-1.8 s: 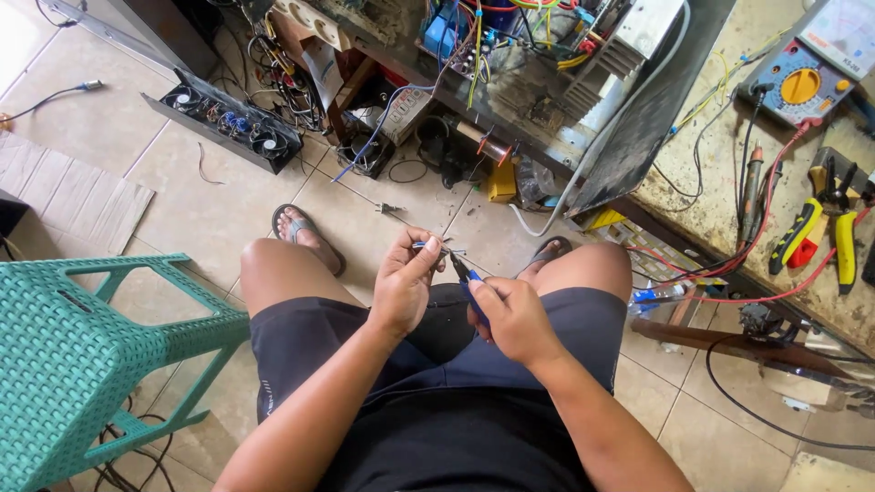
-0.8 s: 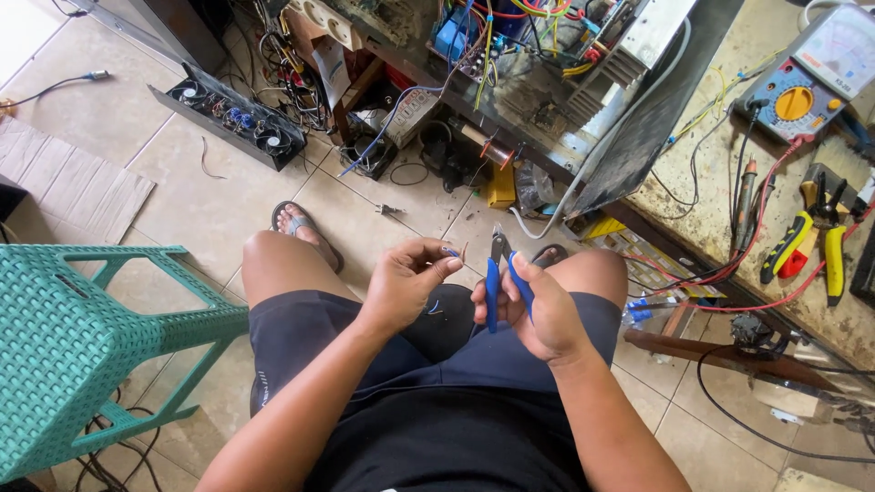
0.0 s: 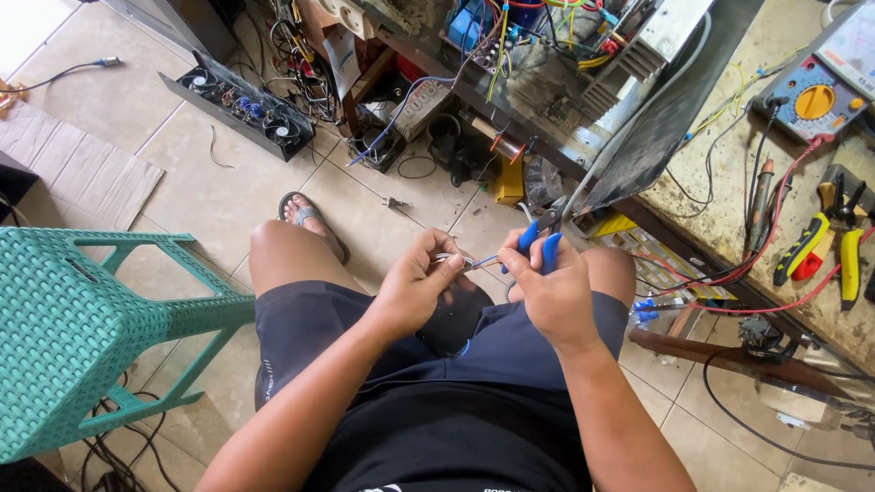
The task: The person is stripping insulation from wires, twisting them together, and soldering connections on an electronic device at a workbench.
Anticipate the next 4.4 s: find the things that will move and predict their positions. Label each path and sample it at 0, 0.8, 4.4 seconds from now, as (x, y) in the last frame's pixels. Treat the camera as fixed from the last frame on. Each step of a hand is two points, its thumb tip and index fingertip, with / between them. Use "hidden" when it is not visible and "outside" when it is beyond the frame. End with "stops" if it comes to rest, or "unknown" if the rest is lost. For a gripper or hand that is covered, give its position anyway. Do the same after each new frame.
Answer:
blue-handled flush cutters: (541, 239) (492, 258) (455, 259)
short black two-core cable: (453, 273) (444, 262) (410, 300)
left hand: (460, 258)/(457, 258) (448, 246)/(446, 249) (407, 280)/(413, 283)
right hand: (501, 249)/(529, 270) (478, 274)/(503, 274) (450, 258)/(451, 259)

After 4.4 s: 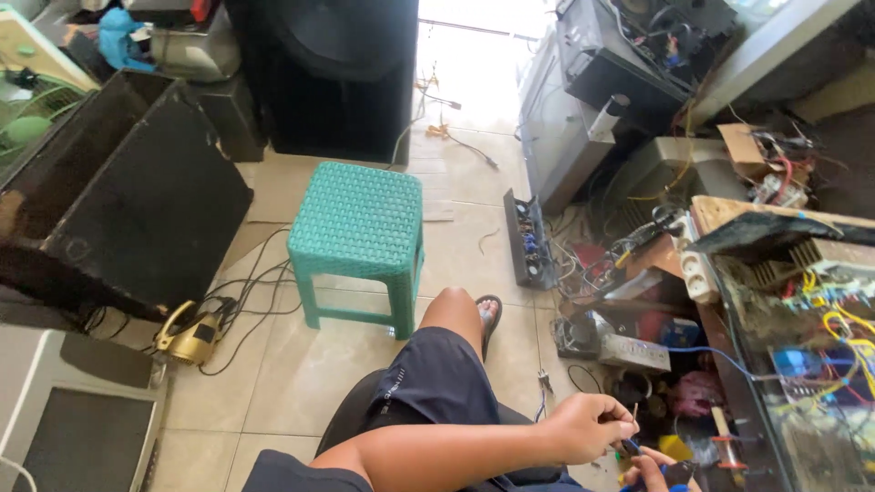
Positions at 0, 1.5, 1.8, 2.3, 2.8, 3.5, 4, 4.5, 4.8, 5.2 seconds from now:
blue-handled flush cutters: (640, 456) outside outside outside outside outside outside outside outside outside
short black two-core cable: (618, 437) outside outside outside outside outside outside outside outside outside
left hand: (635, 424)/(631, 431) outside outside (692, 474)/(685, 466) (719, 443)/(717, 427) (760, 458)/(766, 446) (760, 453)/(759, 438) (706, 421)/(709, 411) (833, 421)/(840, 409) outside
right hand: (641, 450)/(633, 454) outside outside outside outside outside outside outside outside outside

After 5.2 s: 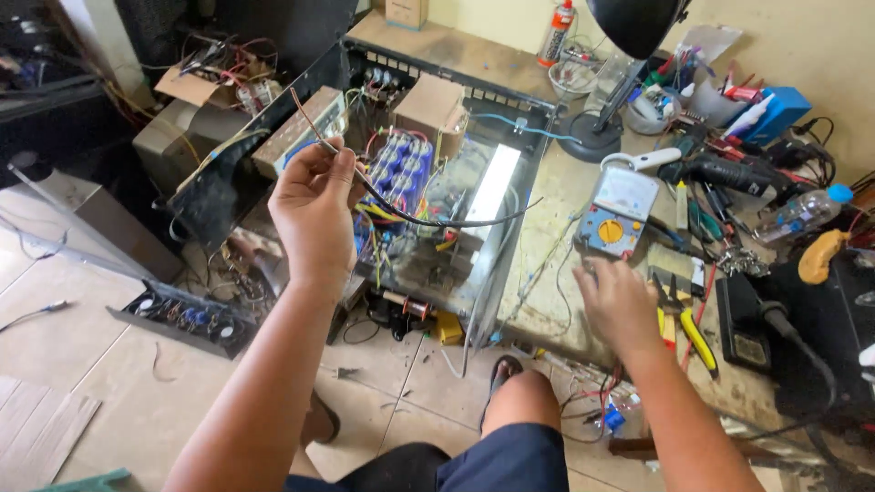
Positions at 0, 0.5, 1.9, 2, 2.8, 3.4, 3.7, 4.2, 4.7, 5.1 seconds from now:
blue-handled flush cutters: (589, 265) (568, 290) (580, 293) stops
short black two-core cable: (413, 220) (443, 136) (488, 126) (490, 125) (488, 247) (563, 371) (610, 382) (574, 396) (551, 407) (555, 416)
left hand: (344, 154)/(339, 147) (402, 105)/(397, 93) (463, 132)/(471, 132) (466, 128)/(472, 126) (482, 144)/(487, 132) (589, 313)/(592, 308) (593, 343)/(599, 346) (571, 357)/(571, 354) (575, 376)/(575, 371) (562, 366)/(569, 361)
right hand: (574, 273)/(587, 264) (553, 281)/(577, 259) (509, 128)/(510, 125) (509, 126)/(510, 125) (586, 241)/(587, 232) (616, 311)/(622, 296) (615, 342)/(618, 332) (599, 356)/(601, 356) (596, 361)/(595, 356) (597, 366)/(596, 354)

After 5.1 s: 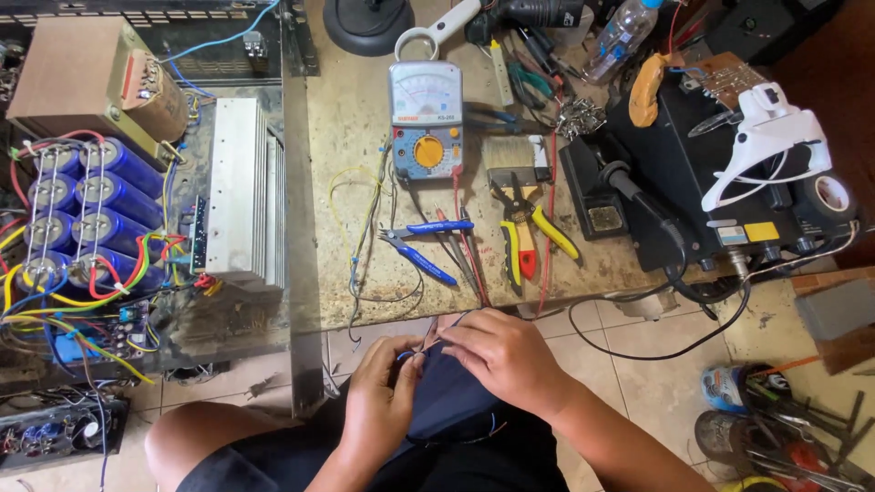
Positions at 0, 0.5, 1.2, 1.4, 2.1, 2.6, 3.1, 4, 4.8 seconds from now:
short black two-core cable: (418, 430) (405, 431) (414, 403) (406, 403) (393, 436) (398, 439) (390, 450) (418, 388) (317, 491)
yellow-handled wire stripper: (524, 220) (526, 219) (433, 352) (430, 362) (471, 356) (469, 322) (452, 374) (529, 376) (489, 431)
left hand: (414, 357)/(420, 345) (424, 347)/(433, 353) (401, 341)/(408, 346) (386, 342)/(400, 341) (398, 359)/(402, 329) (414, 378)/(408, 368) (407, 370)/(405, 380) (409, 384)/(419, 383) (428, 442)/(412, 408)
right hand: (444, 349)/(439, 334) (499, 263)/(531, 242) (496, 364)/(449, 368) (494, 358)/(450, 381) (506, 413)/(480, 370) (453, 364)/(444, 340) (438, 395)/(435, 377) (549, 413)/(515, 359) (521, 461)/(471, 422)

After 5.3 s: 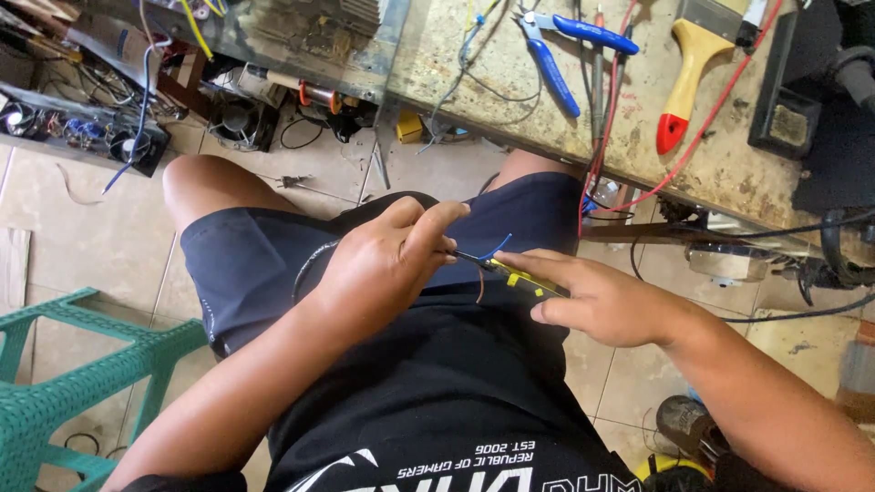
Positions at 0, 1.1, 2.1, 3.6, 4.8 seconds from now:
short black two-core cable: (328, 247) (277, 252) (267, 266) (360, 228) (317, 217)
yellow-handled wire stripper: (520, 277) (438, 267) (442, 267) (652, 57) (658, 47)
left hand: (452, 252)/(461, 203) (385, 258)/(389, 191) (386, 263)/(383, 192) (356, 230)/(353, 218) (385, 271)/(401, 270)
right hand: (540, 315)/(501, 264) (463, 275)/(418, 258) (469, 292)/(419, 258) (619, 99)/(660, 12) (417, 296)/(418, 300)

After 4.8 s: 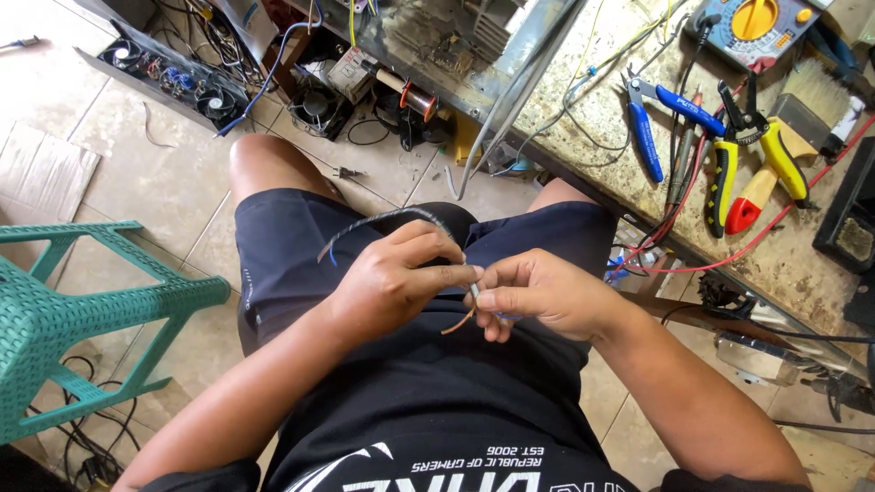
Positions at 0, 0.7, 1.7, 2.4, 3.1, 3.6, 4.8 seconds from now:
short black two-core cable: (410, 210) (464, 179) (478, 220) (429, 248) (416, 229) (461, 241) (414, 236)
left hand: (465, 274)/(476, 278) (475, 285)/(471, 285) (469, 273)/(479, 283) (422, 264)/(428, 280) (444, 266)/(454, 259) (423, 241)/(442, 249) (442, 269)/(441, 276)
right hand: (476, 306)/(475, 311) (468, 290)/(471, 311) (478, 277)/(468, 292) (443, 292)/(459, 324) (450, 280)/(443, 310) (438, 282)/(444, 317) (446, 274)/(448, 303)

